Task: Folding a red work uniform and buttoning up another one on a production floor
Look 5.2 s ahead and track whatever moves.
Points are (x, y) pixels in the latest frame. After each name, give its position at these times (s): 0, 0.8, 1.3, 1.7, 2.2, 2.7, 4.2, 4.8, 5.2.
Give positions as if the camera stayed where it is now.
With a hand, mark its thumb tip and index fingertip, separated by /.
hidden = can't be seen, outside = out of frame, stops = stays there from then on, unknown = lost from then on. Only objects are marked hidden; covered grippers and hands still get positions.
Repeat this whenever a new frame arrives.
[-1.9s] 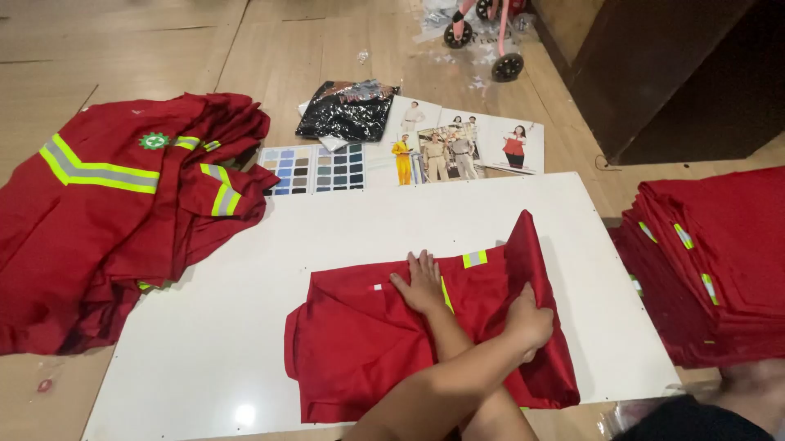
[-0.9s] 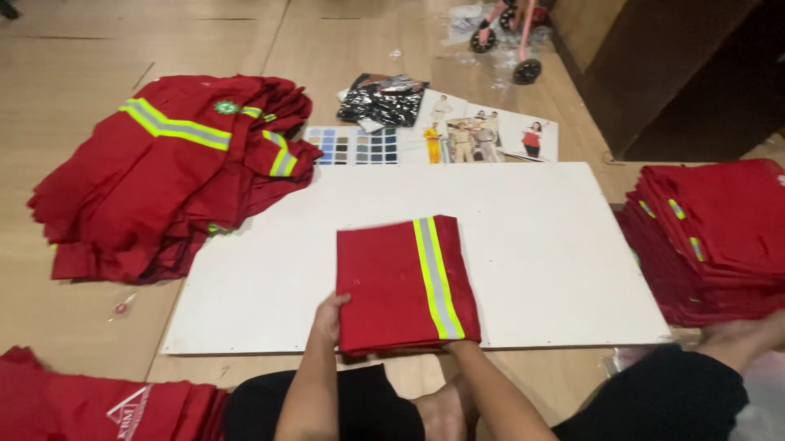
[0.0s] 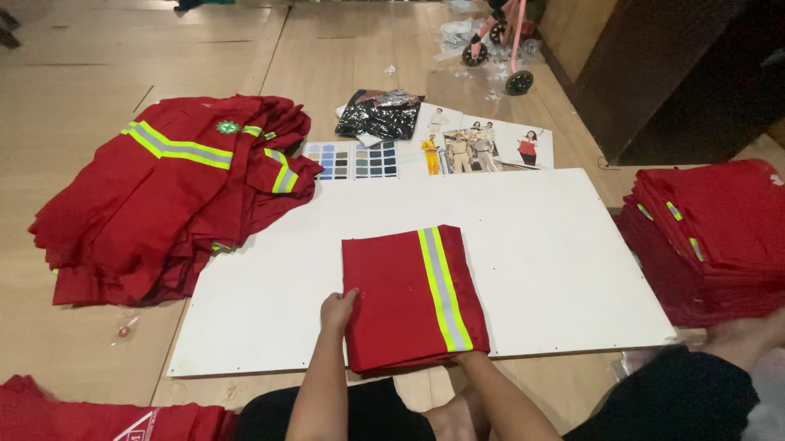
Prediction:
red work uniform shirt with reflective stripes: (412, 298) (408, 305) (412, 305) (407, 305) (438, 311) (445, 327) (432, 267) (422, 294) (424, 296)
left hand: (361, 289)/(349, 299) (354, 286)/(344, 295) (394, 285)/(370, 266) (384, 295)/(357, 270) (399, 367)/(371, 369) (378, 336)/(372, 336) (358, 312)/(368, 299) (363, 306)/(360, 328) (359, 306)/(362, 323)
right hand: (348, 285)/(376, 271) (446, 339)/(450, 309) (422, 277)/(434, 248) (424, 251)/(440, 232) (499, 271)/(511, 279) (520, 338)/(532, 349) (495, 310)/(497, 297) (486, 296)/(488, 313) (485, 297)/(482, 300)

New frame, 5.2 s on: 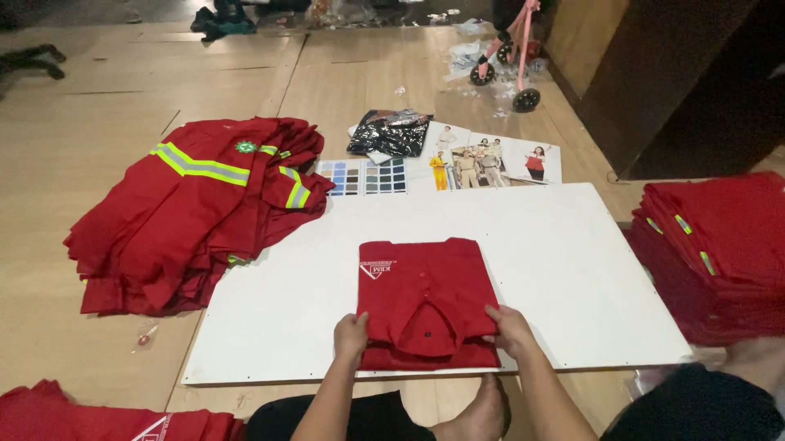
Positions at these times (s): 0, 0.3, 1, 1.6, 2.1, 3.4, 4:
left hand: (363, 313)/(366, 329) (363, 339)/(364, 349) (369, 323)/(363, 323) (364, 348)/(363, 351) (371, 359)/(365, 361) (345, 276)/(352, 290) (420, 283)/(403, 259)
right hand: (485, 304)/(482, 308) (483, 330)/(479, 334) (484, 312)/(488, 313) (487, 324)/(489, 326) (488, 346)/(496, 355) (399, 348)/(405, 315) (398, 342)/(405, 309)

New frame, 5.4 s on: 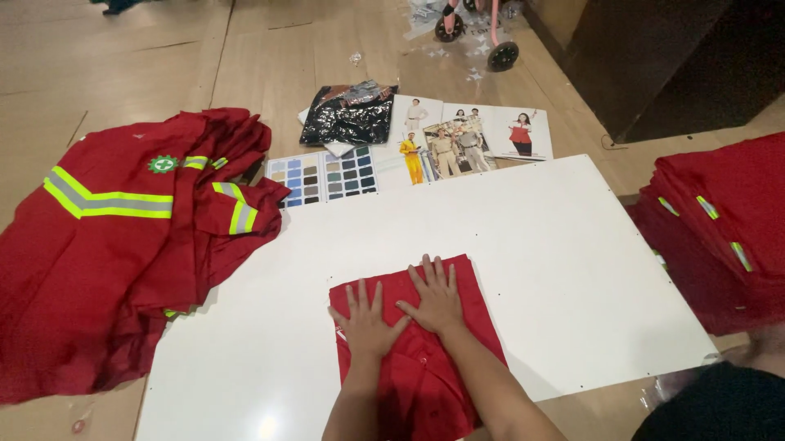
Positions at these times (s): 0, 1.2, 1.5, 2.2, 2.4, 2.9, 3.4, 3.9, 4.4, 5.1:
red work uniform shirt with reflective stripes: (417, 345) (417, 345) (417, 345) (414, 342) (413, 344) (421, 363) (418, 375) outside outside outside
left hand: (409, 318)/(380, 285) (366, 359)/(337, 335) (402, 379)/(378, 355) (357, 407)/(352, 415) (351, 412)/(344, 408) (347, 411)/(338, 405) (353, 408)/(350, 385) outside outside outside
right hand: (394, 303)/(411, 268) (452, 328)/(463, 303) (427, 373)/(435, 342) (492, 372)/(501, 367) (493, 380)/(501, 378) (484, 387)/(485, 382) (479, 364)/(478, 357) (272, 416)/(267, 407) outside outside

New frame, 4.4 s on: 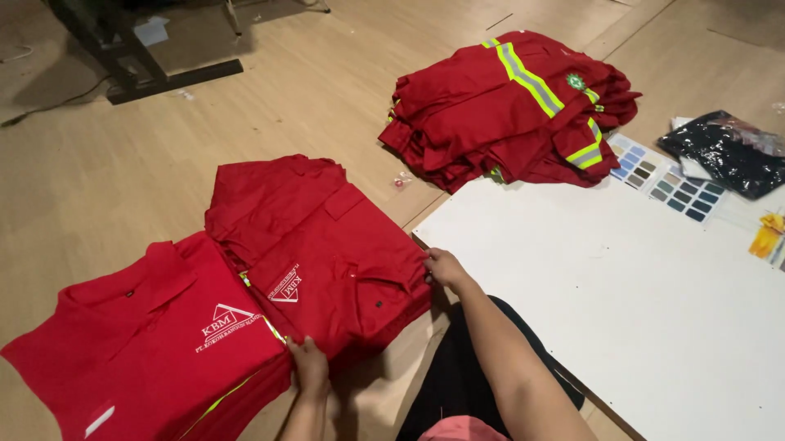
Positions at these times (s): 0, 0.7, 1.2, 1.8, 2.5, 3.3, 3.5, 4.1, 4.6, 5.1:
red work uniform shirt with reflective stripes: (340, 279) (334, 285) (351, 251) stops
red work uniform shirt with reflective stripes and green badge: (497, 98) (497, 98) (497, 98) (497, 98) (497, 98) (522, 96) (528, 113) (512, 214) (523, 231) (575, 258)
left hand: (304, 338)/(289, 336) (294, 357)/(288, 347) (376, 240)/(354, 221) (373, 228)/(347, 210) (500, 182)/(485, 161) (530, 257)/(546, 246) (543, 291)/(551, 284) outside (566, 335)/(567, 302) (545, 329)/(552, 325)
right hand: (428, 261)/(421, 263) (418, 277)/(426, 282) (385, 312)/(380, 280) (398, 302)/(407, 270) (487, 278)/(490, 293) (499, 288)/(502, 295) (512, 301)/(514, 306) (615, 393)/(615, 369) (653, 419)/(644, 400) (730, 409)/(742, 402)

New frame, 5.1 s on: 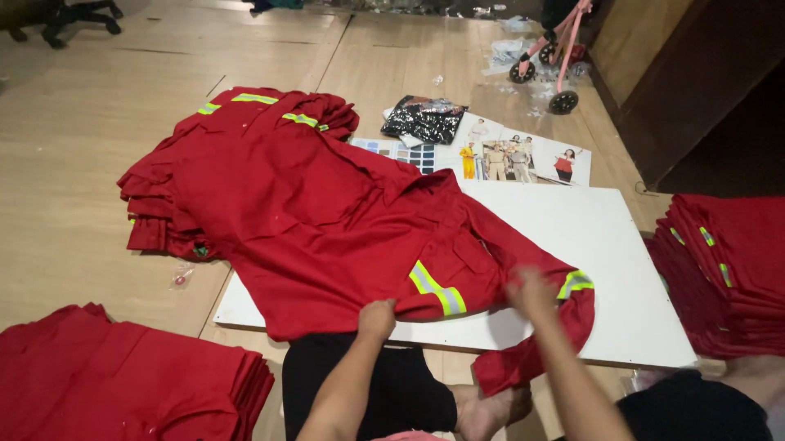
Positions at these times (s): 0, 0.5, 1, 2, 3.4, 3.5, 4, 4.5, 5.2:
red work uniform shirt with reflective stripes and green badge: (374, 245) (434, 268) (475, 302) (458, 289) (470, 330) stops
left hand: (390, 313)/(394, 306) (425, 319)/(427, 285) (454, 337)/(443, 337) (431, 270)/(420, 278) (400, 319)/(405, 306) (416, 328)/(418, 317) (413, 319)/(414, 311) (406, 321)/(405, 316) (390, 308)/(383, 306)
right hand: (510, 283)/(514, 273) (522, 309)/(556, 296) (553, 334)/(564, 327) (469, 256)/(488, 230) (552, 328)/(570, 328) (550, 328)/(572, 327) (497, 335)/(500, 318) (465, 313)/(460, 310) (552, 327)/(552, 317)

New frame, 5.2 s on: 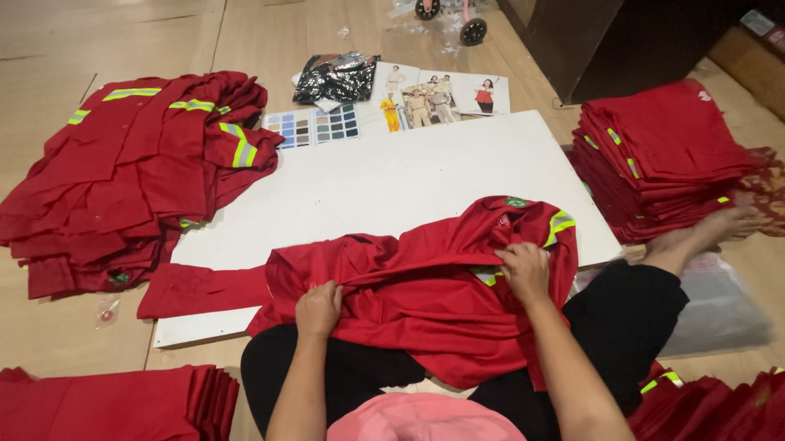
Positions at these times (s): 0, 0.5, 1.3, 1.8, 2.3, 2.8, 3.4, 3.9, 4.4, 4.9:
left hand: (340, 288)/(333, 287) (407, 299)/(412, 296) (418, 280)/(416, 283) (404, 319)/(400, 316) (402, 319)/(402, 316) (410, 294)/(409, 293) (410, 299)/(407, 301) (406, 301)/(409, 300) (410, 305)/(405, 301) (401, 307)/(400, 317)
right hand: (500, 263)/(498, 254) (424, 290)/(430, 281) (426, 305)/(421, 292) (428, 301)/(439, 308) (427, 295)/(432, 294) (414, 297)/(418, 298) (412, 301)/(416, 306) (410, 306)/(422, 309) (412, 310)/(416, 311) (407, 311)/(411, 311)

